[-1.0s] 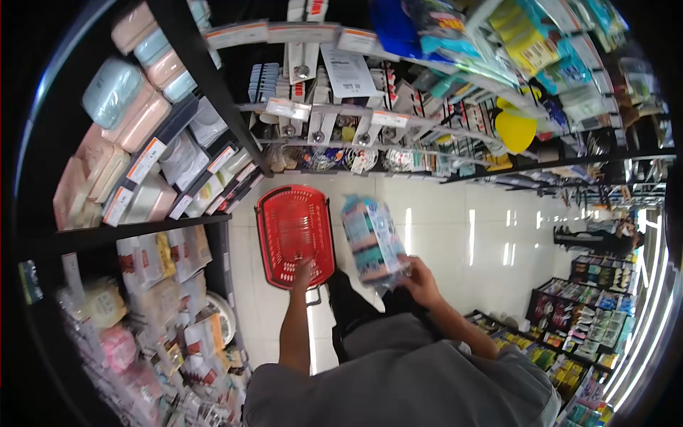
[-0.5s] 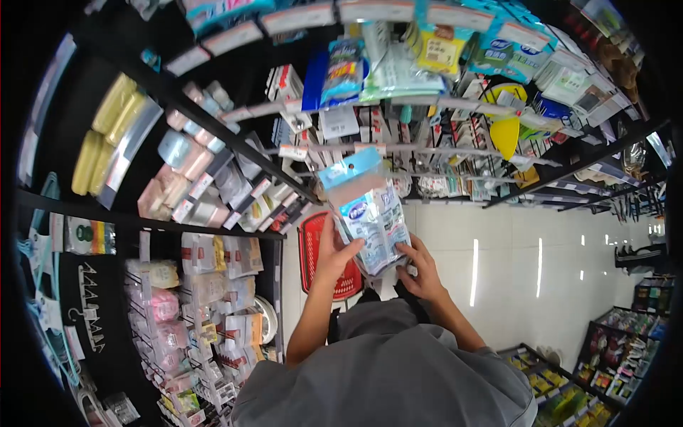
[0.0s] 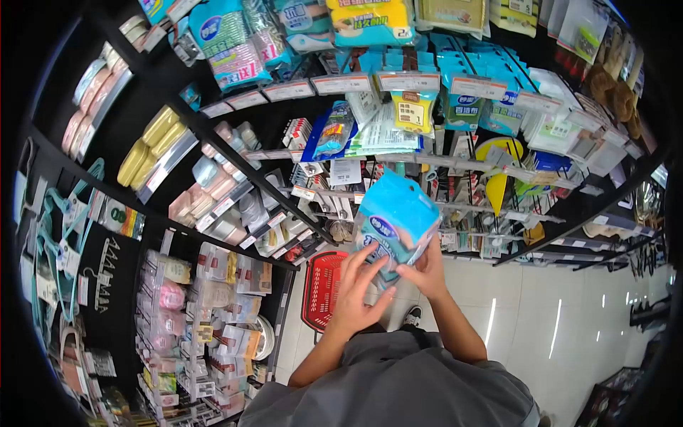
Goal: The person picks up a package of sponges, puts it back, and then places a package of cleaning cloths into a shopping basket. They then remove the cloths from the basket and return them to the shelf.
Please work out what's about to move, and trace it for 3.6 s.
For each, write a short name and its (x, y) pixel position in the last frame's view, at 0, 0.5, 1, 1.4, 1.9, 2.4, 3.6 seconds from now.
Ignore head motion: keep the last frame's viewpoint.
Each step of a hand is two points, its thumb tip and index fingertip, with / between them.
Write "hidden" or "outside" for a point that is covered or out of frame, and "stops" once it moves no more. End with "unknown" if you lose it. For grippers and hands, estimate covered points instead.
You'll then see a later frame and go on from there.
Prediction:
blue pack of sponge scouring cloths: (393, 230) (362, 203) (287, 54) (271, 33) (251, 23) (266, 20) (281, 16)
left hand: (388, 286)/(380, 256) (348, 242)/(319, 191) (192, 33)/(200, 19) (192, 5)/outside (200, 6)/outside (235, 13)/outside (307, 142)/(304, 131)
right hand: (401, 269)/(417, 221) (395, 215)/(395, 167) (285, 51)/outside (266, 25)/outside (257, 5)/outside (272, 0)/outside (406, 236)/(409, 236)

